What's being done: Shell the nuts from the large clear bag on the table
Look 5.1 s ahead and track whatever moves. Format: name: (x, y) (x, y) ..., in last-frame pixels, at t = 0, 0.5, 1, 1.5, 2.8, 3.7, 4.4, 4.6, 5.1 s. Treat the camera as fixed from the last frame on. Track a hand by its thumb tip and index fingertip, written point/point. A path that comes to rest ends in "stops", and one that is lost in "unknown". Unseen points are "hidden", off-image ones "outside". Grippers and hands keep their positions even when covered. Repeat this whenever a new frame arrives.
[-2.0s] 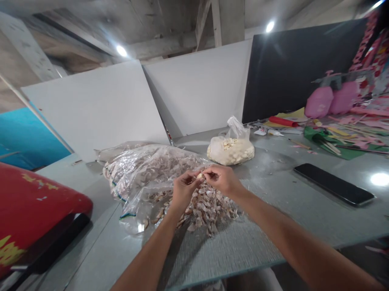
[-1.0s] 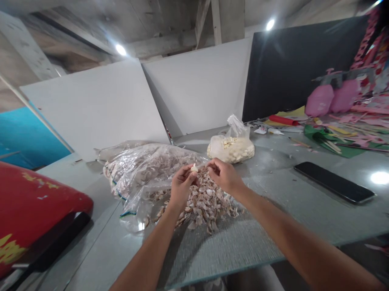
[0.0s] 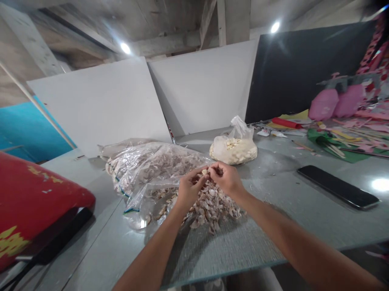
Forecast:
pale garlic clove: (205, 172) (199, 170) (202, 176) (202, 175) (191, 167) (189, 169) (190, 167) (192, 167) (196, 174)
pile of papery husks: (209, 205) (209, 205) (209, 205) (209, 205) (203, 200) (201, 202) (204, 194) (201, 190) (201, 190)
left hand: (208, 176)/(207, 169) (202, 173)/(201, 167) (208, 182)/(201, 180) (207, 180)/(203, 173) (194, 167)/(191, 166) (194, 169)/(192, 169) (193, 168)/(190, 167) (194, 168)/(191, 167) (198, 174)/(194, 173)
right hand: (211, 169)/(210, 173) (216, 170)/(212, 172) (207, 175)/(202, 178) (208, 174)/(204, 177) (205, 198)/(212, 180) (195, 178)/(201, 180) (221, 195)/(225, 185) (202, 217)/(209, 198) (208, 209)/(212, 209)

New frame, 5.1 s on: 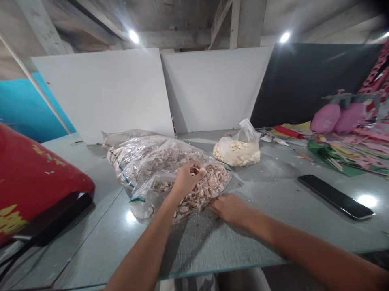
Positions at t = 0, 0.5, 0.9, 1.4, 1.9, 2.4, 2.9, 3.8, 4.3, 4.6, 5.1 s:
pale garlic clove: (202, 171) (188, 161) (191, 166) (192, 161) (191, 161) (195, 161) (203, 167) (205, 169) (203, 167) (206, 169) (207, 171)
pile of papery husks: (205, 188) (197, 193) (198, 192) (203, 184) (203, 185) (212, 191) stops
left hand: (205, 171)/(200, 170) (191, 160)/(188, 160) (194, 167)/(191, 167) (194, 161)/(190, 161) (194, 161)/(190, 161) (197, 162)/(195, 160) (207, 171)/(202, 167) (209, 174)/(203, 171) (206, 170)/(203, 165) (210, 173)/(205, 170) (210, 175)/(206, 171)
right hand: (211, 206)/(214, 207) (189, 174)/(196, 173) (203, 170)/(204, 169) (238, 228)/(233, 206) (213, 208)/(218, 207) (203, 169)/(204, 170) (210, 171)/(204, 167) (212, 172)/(211, 173) (220, 168)/(214, 168) (212, 170)/(208, 170) (213, 172)/(209, 172)

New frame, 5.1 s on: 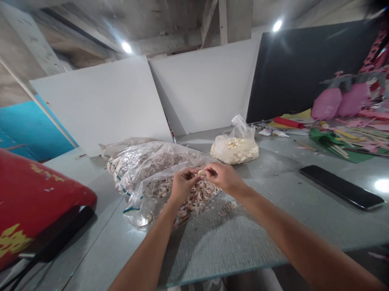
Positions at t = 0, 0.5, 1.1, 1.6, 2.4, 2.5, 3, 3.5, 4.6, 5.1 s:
left hand: (204, 177)/(201, 173) (201, 174)/(198, 168) (203, 175)/(201, 169) (196, 173)/(197, 165) (198, 170)/(199, 170) (200, 171)/(197, 171) (198, 169)/(195, 167) (203, 173)/(200, 167) (198, 168)/(203, 171) (202, 171)/(207, 175)
right hand: (207, 173)/(204, 173) (213, 167)/(209, 170) (209, 173)/(206, 174) (215, 164)/(210, 161) (204, 171)/(199, 170) (205, 172)/(201, 172) (207, 166)/(204, 173) (211, 157)/(210, 158) (326, 204)/(336, 209) (229, 133)/(236, 138)

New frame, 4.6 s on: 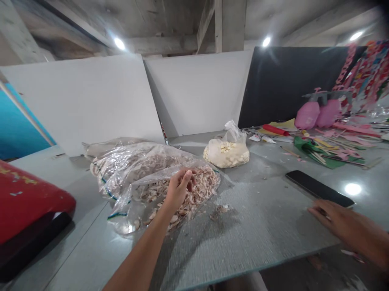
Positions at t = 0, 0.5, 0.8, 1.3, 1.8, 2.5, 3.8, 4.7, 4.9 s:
left hand: (191, 172)/(196, 175) (195, 174)/(200, 179) (198, 175)/(195, 171) (198, 175)/(195, 180) (185, 170)/(188, 176) (197, 173)/(197, 179) (191, 172)/(195, 177) (198, 180)/(199, 176) (198, 180)/(201, 178)
right hand: (308, 206)/(316, 211) (222, 137)/(229, 142) (206, 154)/(209, 165) (199, 176)/(206, 183) (200, 174)/(205, 180) (199, 176)/(206, 182) (200, 174)/(202, 181) (200, 177)/(206, 187) (200, 180)/(208, 188)

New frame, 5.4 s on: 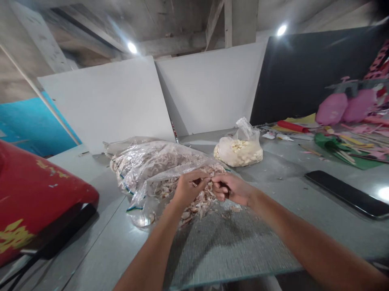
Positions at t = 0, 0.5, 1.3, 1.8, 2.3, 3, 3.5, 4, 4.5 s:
left hand: (209, 179)/(212, 179) (210, 175)/(210, 172) (204, 174)/(205, 174) (209, 174)/(208, 175) (207, 175)/(207, 176) (210, 174)/(208, 177) (213, 178)/(212, 184) (202, 168)/(205, 176) (212, 176)/(209, 175)
right hand: (212, 180)/(220, 187) (212, 174)/(218, 185) (208, 176)/(212, 189) (211, 172)/(213, 184) (209, 172)/(214, 184) (210, 175)/(217, 185) (212, 178)/(219, 184) (212, 171)/(216, 182) (212, 170)/(214, 184)

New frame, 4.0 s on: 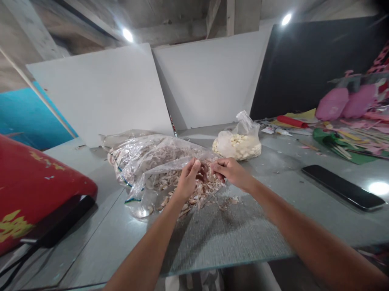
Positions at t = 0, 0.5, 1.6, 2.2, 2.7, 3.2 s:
left hand: (201, 161)/(204, 169) (210, 169)/(207, 168) (207, 165)/(207, 169) (207, 166)/(207, 168) (211, 168)/(208, 167) (214, 171)/(210, 176)

